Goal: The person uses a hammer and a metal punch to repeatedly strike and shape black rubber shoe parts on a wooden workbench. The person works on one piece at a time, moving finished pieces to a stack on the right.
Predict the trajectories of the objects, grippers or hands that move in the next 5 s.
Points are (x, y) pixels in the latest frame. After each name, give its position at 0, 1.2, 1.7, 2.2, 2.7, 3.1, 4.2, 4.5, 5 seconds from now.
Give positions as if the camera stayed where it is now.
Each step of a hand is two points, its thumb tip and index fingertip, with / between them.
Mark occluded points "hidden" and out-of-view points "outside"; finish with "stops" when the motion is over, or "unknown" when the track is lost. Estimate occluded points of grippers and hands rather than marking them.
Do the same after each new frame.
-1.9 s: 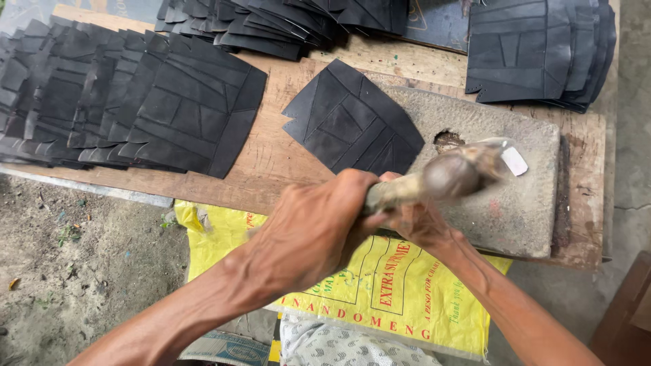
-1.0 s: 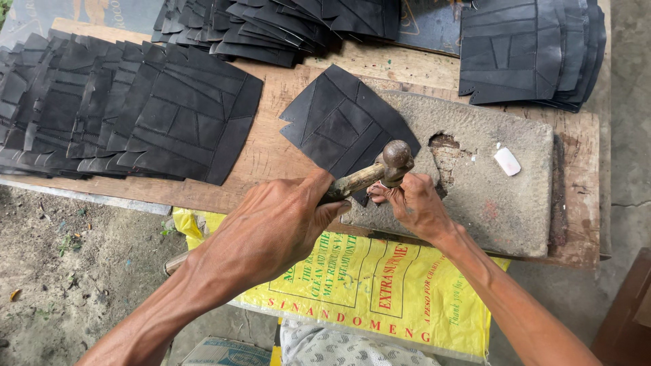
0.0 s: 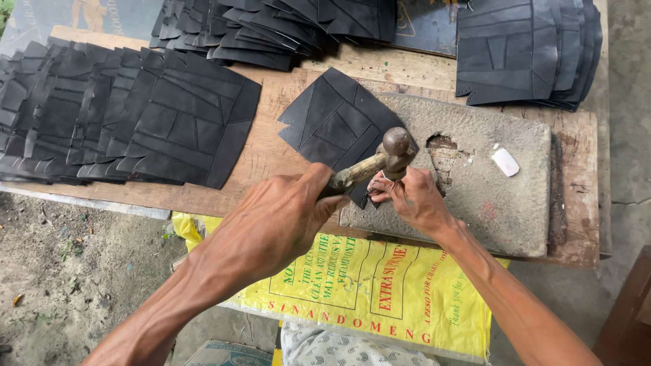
ball-peen hammer with wooden handle: (341, 180) (353, 187) (348, 183) (371, 191) (308, 174) (301, 132) (288, 118) (289, 143) (324, 182)
thin metal punch: hidden hidden hidden hidden (399, 184) (367, 275) (381, 186) stops
black notched rubber piece: (344, 131) (344, 131) (344, 131) (344, 131) (344, 131) (352, 124) (369, 128) stops
left hand: (343, 200)/(315, 205) (347, 205)/(323, 210) (343, 205)/(318, 207) (387, 192)/(361, 181) (322, 185)/(307, 185) (331, 145)/(310, 134) (301, 131)/(286, 139) (301, 154)/(284, 155) (337, 200)/(317, 187)
right hand: (378, 180)/(377, 183) (379, 181)/(374, 184) (381, 177)/(376, 180) (370, 191)/(374, 189) (395, 176)/(391, 182) (368, 258)/(361, 258) (375, 186)/(374, 188) (373, 189)/(372, 189) (372, 194)/(372, 192)

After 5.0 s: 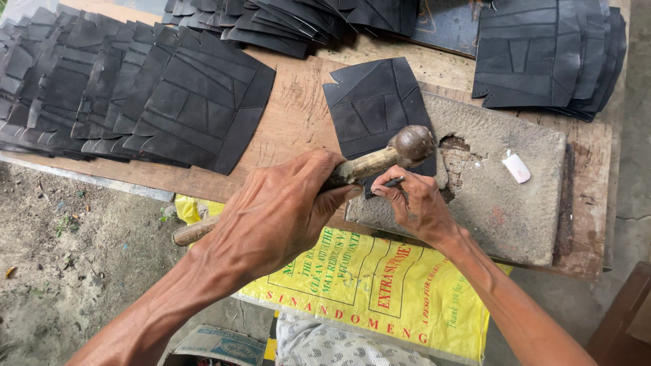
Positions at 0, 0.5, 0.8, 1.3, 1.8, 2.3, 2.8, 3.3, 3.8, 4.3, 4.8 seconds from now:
ball-peen hammer with wooden handle: (341, 175) (364, 184) (351, 184) (350, 182) (368, 177) (355, 180) (384, 180) (330, 166) (326, 159) (359, 185) (274, 167)
thin metal punch: (390, 184) hidden hidden hidden hidden hidden hidden (400, 177) (399, 175) (384, 220) (367, 272)
left hand: (354, 194)/(333, 179) (362, 200)/(344, 194) (351, 200)/(327, 200) (354, 197)/(325, 196) (371, 193)/(343, 190) (349, 196)/(326, 195) (381, 194)/(366, 173) (334, 172)/(319, 167) (333, 158)/(321, 148) (341, 185)/(332, 186) (283, 167)/(274, 148)
right hand: (381, 189)/(381, 188) (386, 188)/(379, 186) (393, 178)/(383, 181) (388, 182)/(381, 181) (390, 184)/(386, 187) (394, 178)/(388, 178) (385, 188)/(387, 185) (396, 178)/(391, 176) (392, 175)/(389, 174) (383, 175)/(384, 185) (373, 257)/(364, 264)

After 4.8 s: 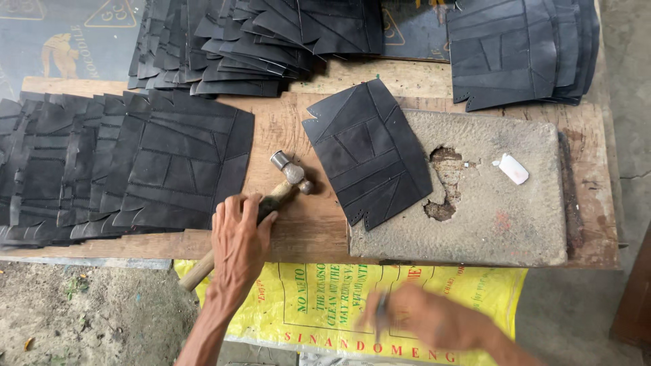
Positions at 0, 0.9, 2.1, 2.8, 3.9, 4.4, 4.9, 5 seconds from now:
ball-peen hammer with wooden handle: (264, 206) (246, 226) stops
thin metal punch: (379, 317) (449, 72) (363, 200) (458, 167) (406, 219) (383, 286) (387, 223) (387, 221)
black notched rubber piece: (367, 153) (421, 110) (503, 49) stops
black notched rubber piece: (187, 161) (187, 161) (170, 173) (383, 160) (373, 187) (376, 187) (379, 187) (387, 183)
left hand: (272, 215)/(258, 197) (322, 186)/(317, 173) (175, 168)/(149, 160) (318, 209)/(301, 179) (341, 220)/(322, 185) (343, 215)/(324, 179) (336, 211)/(321, 175) (309, 208)/(296, 173)
right hand: (382, 302)/(374, 307) (451, 68)/(447, 75) (361, 195)/(354, 204) (469, 155)/(461, 158) (404, 219)/(396, 218) (375, 287)/(375, 288) (385, 226)/(382, 226) (379, 225)/(378, 226)

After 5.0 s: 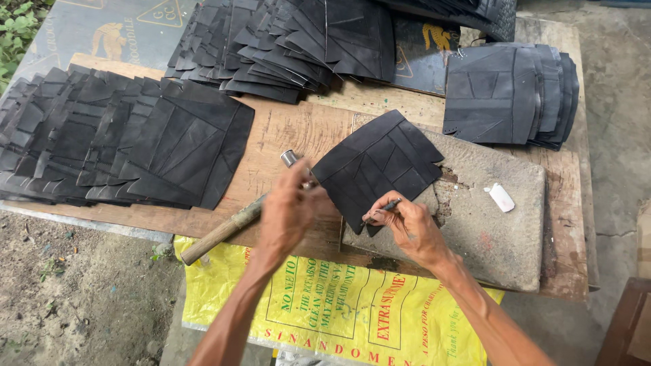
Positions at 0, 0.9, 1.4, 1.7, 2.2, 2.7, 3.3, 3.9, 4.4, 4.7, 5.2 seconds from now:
ball-peen hammer with wooden handle: (249, 213) (249, 213) (254, 185) (278, 185) (312, 217) (353, 223) (330, 212) (364, 219) (342, 207) (346, 207) (356, 212)
left hand: (316, 193)/(310, 161) (338, 212)/(336, 206) (269, 185)/(256, 192) (299, 192)/(285, 192) (334, 229)/(322, 215) (366, 233)/(341, 233) (346, 226)/(319, 230) (373, 225)/(350, 227) (349, 223)/(327, 226) (353, 223)/(329, 223) (360, 226)/(337, 229)

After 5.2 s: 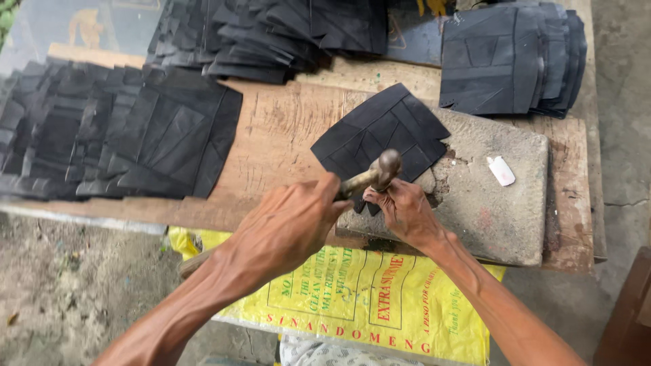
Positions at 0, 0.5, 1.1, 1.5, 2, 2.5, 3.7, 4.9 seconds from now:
ball-peen hammer with wooden handle: (344, 191) (334, 188) (353, 184) (343, 195) (324, 189) (327, 190) (340, 195) (341, 192)
left hand: (347, 205)/(325, 209) (339, 204)/(322, 201) (360, 206)/(346, 189) (339, 213)/(323, 214) (335, 204)/(318, 196) (337, 206)/(318, 198) (343, 209)/(318, 210) (340, 207)/(316, 210)
right hand: (371, 193)/(373, 192) (374, 182)/(369, 180) (373, 189)/(372, 187) (386, 178)/(378, 181) (387, 196)/(379, 197) (385, 200)/(378, 197) (382, 193)/(379, 195) (383, 191)/(380, 191)

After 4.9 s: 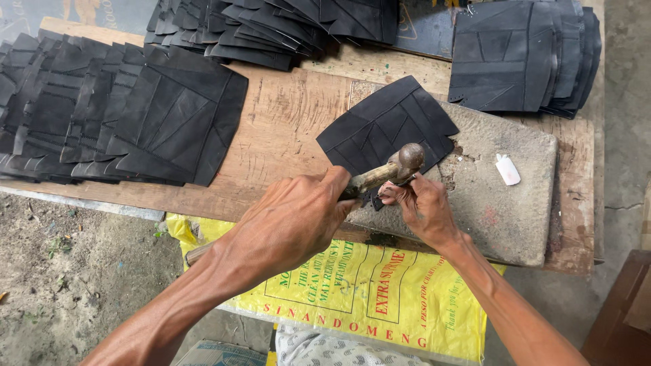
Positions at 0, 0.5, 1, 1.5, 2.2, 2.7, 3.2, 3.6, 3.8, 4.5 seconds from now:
ball-peen hammer with wooden handle: (354, 187) (370, 187) (360, 196) (354, 191) (326, 169) (321, 155) (285, 82) (313, 72) (316, 72) (322, 69)
thin metal punch: hidden hidden hidden hidden (412, 184) (392, 250) (442, 198) (393, 189) (394, 184) (386, 189)
black notched rubber piece: (388, 135) (388, 135) (388, 135) (388, 135) (388, 135) (393, 146) (333, 137) (350, 133) (354, 130) (356, 134)
left hand: (352, 202)/(327, 205) (369, 213)/(341, 204) (353, 212)/(334, 212) (352, 206)/(335, 202) (332, 180)/(320, 184) (344, 162)/(325, 146) (288, 108)/(287, 89) (312, 95)/(313, 80) (315, 96)/(316, 78) (320, 86)/(316, 76)
right hand: (392, 186)/(388, 186) (387, 194)/(388, 192) (398, 186)/(391, 182) (393, 186)/(389, 185) (411, 179)/(404, 184) (395, 245)/(383, 258) (439, 200)/(432, 197) (389, 192)/(383, 192) (390, 185)/(384, 186) (382, 189)/(377, 193)

